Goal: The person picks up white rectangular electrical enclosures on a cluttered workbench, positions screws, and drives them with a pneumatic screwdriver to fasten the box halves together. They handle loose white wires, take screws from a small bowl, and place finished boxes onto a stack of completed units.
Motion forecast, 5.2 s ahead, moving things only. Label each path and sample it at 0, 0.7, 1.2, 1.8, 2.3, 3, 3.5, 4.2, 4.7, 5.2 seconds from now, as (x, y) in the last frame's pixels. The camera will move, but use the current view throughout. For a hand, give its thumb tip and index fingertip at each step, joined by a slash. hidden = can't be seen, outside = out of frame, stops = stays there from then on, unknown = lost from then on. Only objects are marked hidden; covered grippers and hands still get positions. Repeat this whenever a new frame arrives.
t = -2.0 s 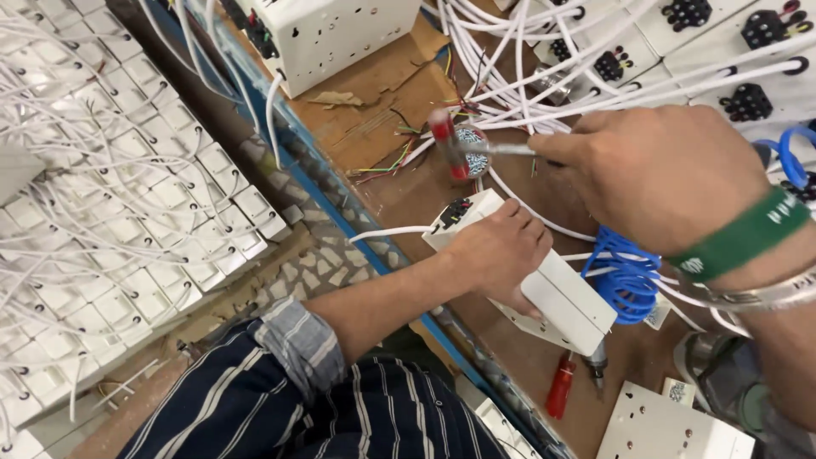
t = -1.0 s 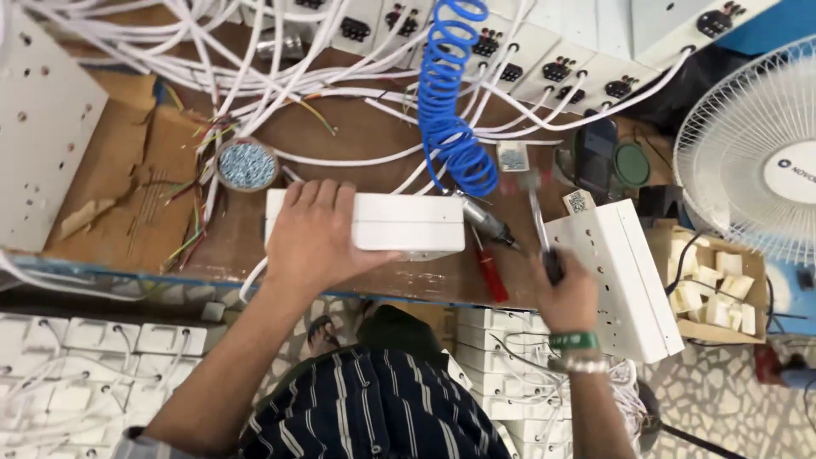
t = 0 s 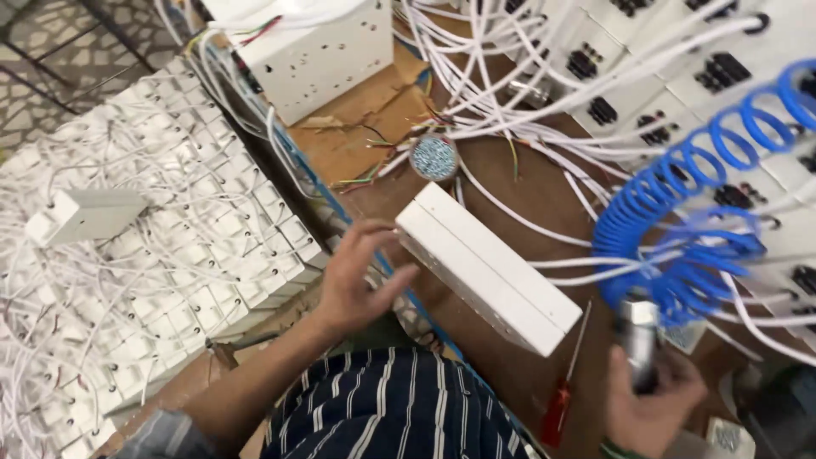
silver pneumatic screwdriver with blue coiled hose: (640, 342) (676, 438) (618, 338) (529, 197) (522, 200) (513, 193) (493, 172) (499, 180) (498, 179) (494, 177)
small silver screw: hidden hidden hidden (397, 205) (404, 214) (409, 188) stops
left hand: (415, 277)/(404, 237) (437, 170)/(434, 171) (433, 148)/(441, 144) (386, 200)/(403, 211) (394, 222)/(403, 215) (412, 210)/(417, 197) (424, 206)/(426, 193) stops
right hand: (614, 350)/(663, 350) outside/(692, 412) (665, 321)/(636, 293) (538, 166)/(550, 153) (503, 175)/(518, 164) (477, 161)/(502, 148) (456, 148)/(480, 135) (460, 157)/(481, 146) stops

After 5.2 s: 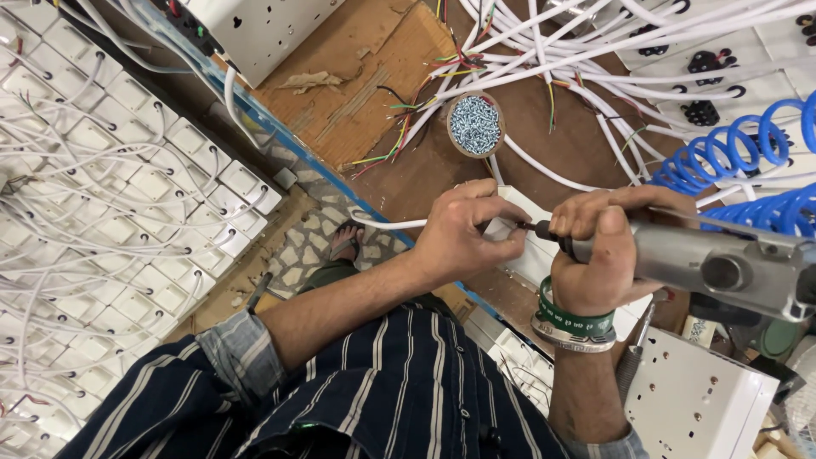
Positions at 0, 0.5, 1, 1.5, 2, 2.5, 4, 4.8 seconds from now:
silver pneumatic screwdriver with blue coiled hose: (676, 256) (674, 254) (675, 253) (676, 250) (760, 303) outside outside outside
small silver screw: (523, 226) (522, 225) (526, 225) (526, 222) hidden hidden (513, 208) (513, 208)
small silver screw: hidden hidden hidden hidden hidden (536, 318) (682, 369) (683, 334)
left hand: (522, 233)/(524, 218) (523, 235)/(526, 217) (525, 235)/(527, 218) (527, 234)/(528, 215) (441, 194)/(451, 169) (528, 318)/(536, 301) (682, 377)/(713, 340) (671, 340)/(706, 292)
right hand: (612, 213)/(638, 199) (607, 208)/(629, 200) (609, 211)/(637, 190) (608, 207)/(627, 202) (780, 260)/(797, 229) outside outside (793, 346)/(807, 323)

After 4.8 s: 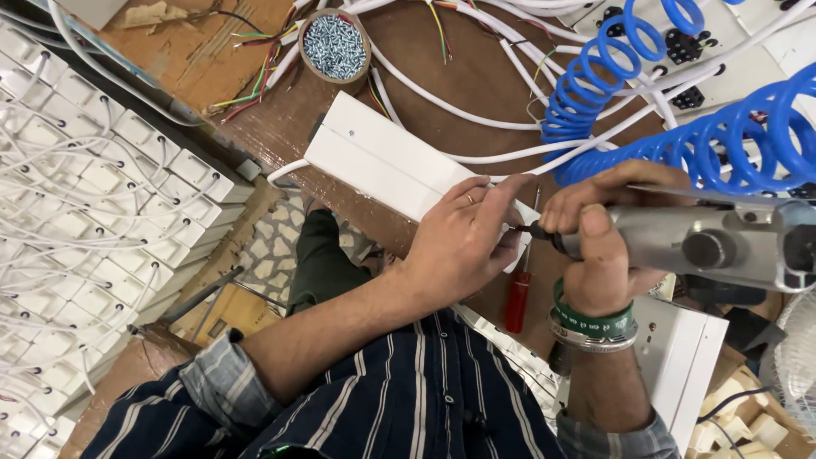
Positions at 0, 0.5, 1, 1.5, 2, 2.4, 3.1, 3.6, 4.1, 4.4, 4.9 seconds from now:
white rectangular enclosure with cable: (414, 175) (414, 175) (414, 175) (414, 175) (414, 175) (414, 175) (414, 175) (426, 178) (413, 178) (425, 206) (444, 219)
silver pneumatic screwdriver with blue coiled hose: (669, 240) (653, 232) (657, 239) (662, 239) (659, 237) (649, 232) (788, 296) (550, 273) (554, 252) (573, 294) (573, 294)
small silver screw: (510, 228) (510, 226) (510, 229) (511, 227) (510, 225) (512, 225) (537, 241) hidden hidden hidden hidden
left hand: (514, 241)/(524, 173) (512, 240)/(523, 169) (511, 243)/(520, 165) (512, 240)/(521, 162) (512, 239)/(521, 160) (512, 239)/(522, 161) (511, 249)/(529, 169) (416, 185)/(416, 112) (384, 199)/(379, 94) (382, 246)/(405, 159) (407, 256)/(448, 184)
right hand: (594, 210)/(619, 183) (574, 209)/(598, 176) (577, 212)/(600, 192) (584, 210)/(602, 186) (578, 207)/(601, 196) (574, 203)/(590, 193) (748, 264)/(767, 250) (534, 279)/(572, 268) (548, 256)/(585, 242) (496, 276)/(543, 233) (475, 262)/(507, 250)

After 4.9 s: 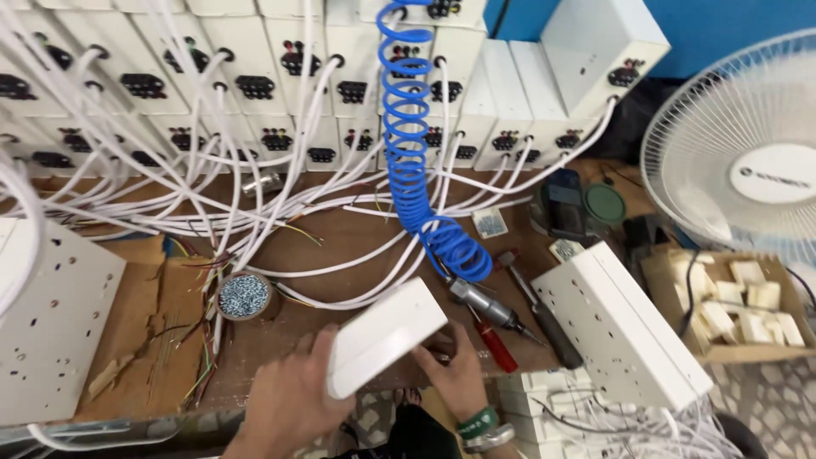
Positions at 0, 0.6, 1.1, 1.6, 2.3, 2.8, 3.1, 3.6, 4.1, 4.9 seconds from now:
white rectangular enclosure with cable: (385, 338) (417, 321) (605, 101) (594, 28) (582, 51) (583, 49) (581, 49) stops
left hand: (348, 389)/(336, 319) (364, 351)/(355, 297) (517, 278)/(584, 333) (499, 282)/(512, 259) (487, 279)/(500, 255) (485, 286)/(496, 264) (489, 292)/(498, 273) (493, 276)/(502, 261) (501, 275)/(510, 263) (342, 214)/(339, 179)
right hand: (413, 349)/(433, 321) (432, 376)/(461, 331) (631, 103)/(715, 37) outside (591, 7)/outside (612, 20)/outside (603, 13)/outside (630, 39)/outside (619, 84)/outside unknown

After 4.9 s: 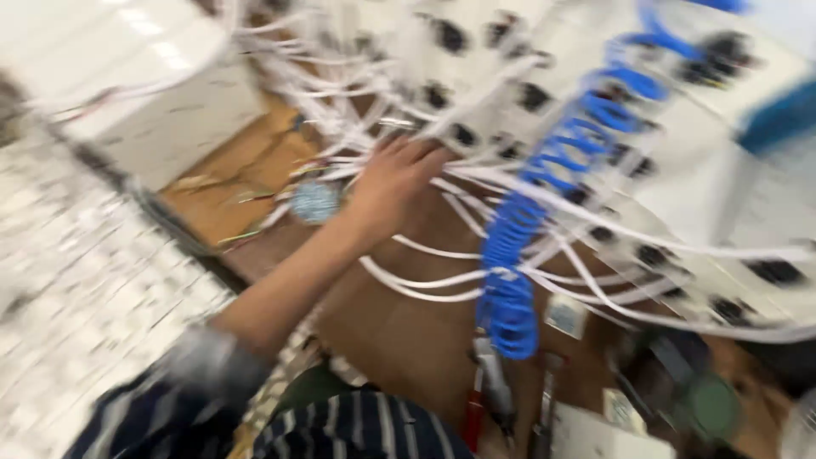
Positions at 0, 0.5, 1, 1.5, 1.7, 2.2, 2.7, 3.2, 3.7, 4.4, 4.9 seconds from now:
white rectangular enclosure with cable: (166, 134) (166, 134) (166, 134) (166, 134) (166, 134) (161, 142) (152, 138) (157, 301) (347, 321) (358, 328) (355, 326)
silver pneumatic screwdriver with blue coiled hose: (495, 382) (495, 382) (495, 382) (495, 382) (495, 382) (495, 382) (495, 382) (495, 382) (495, 382) (480, 381) (489, 401)
white cables with colored wire ends: hidden (138, 89) (138, 89) (125, 90) (137, 99) (34, 8) (19, 18) hidden hidden hidden hidden
left hand: (423, 197)/(443, 168) (242, 288)/(242, 272) (120, 229)/(119, 215) (98, 231)/(98, 221) (102, 233)/(100, 223) (113, 154)/(85, 117) (144, 155)/(106, 111) (103, 339)/(124, 263) (328, 348)/(369, 303) (325, 329)/(319, 268) (323, 287)/(315, 228)

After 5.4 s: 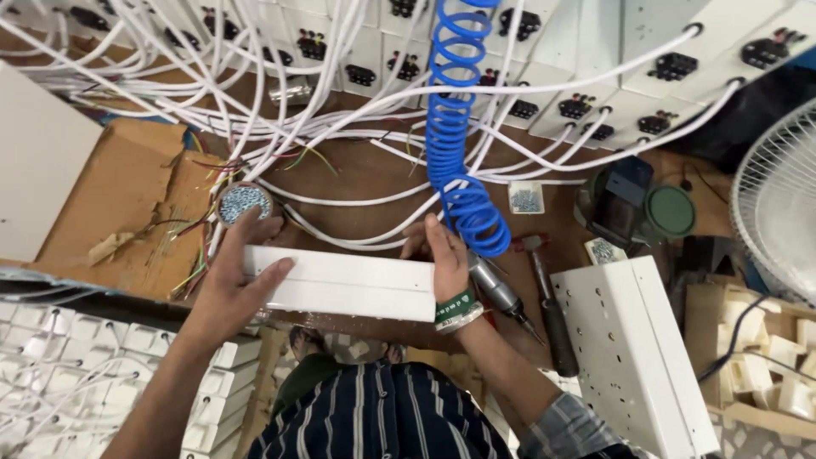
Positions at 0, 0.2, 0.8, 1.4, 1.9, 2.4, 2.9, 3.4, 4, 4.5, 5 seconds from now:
silver pneumatic screwdriver with blue coiled hose: (497, 291) (497, 291) (488, 257) (488, 307) (458, 269) (474, 240) (438, 246) (432, 250) (497, 251) (501, 250) (500, 244)
small silver screw: hidden hidden hidden hidden hidden hidden (348, 285) (354, 285) (391, 278) stops
left hand: (287, 262)/(255, 208) (274, 260)/(244, 213) (183, 234)/(178, 221) (236, 211)/(237, 215) (223, 203)/(227, 195) (276, 254)/(285, 244) (328, 289)/(346, 281) (338, 296)/(351, 282) (373, 286)/(387, 279) (373, 282)/(387, 273) (384, 285)/(395, 276)
right hand: (434, 217)/(408, 233) (443, 228)/(430, 234) (486, 272)/(508, 250) (520, 303)/(484, 263) (507, 250)/(474, 218) (527, 221)/(483, 198) (482, 228)/(470, 196) (460, 233)/(464, 196) (531, 235)/(526, 196) (533, 231)/(529, 202) (525, 223)/(525, 197)

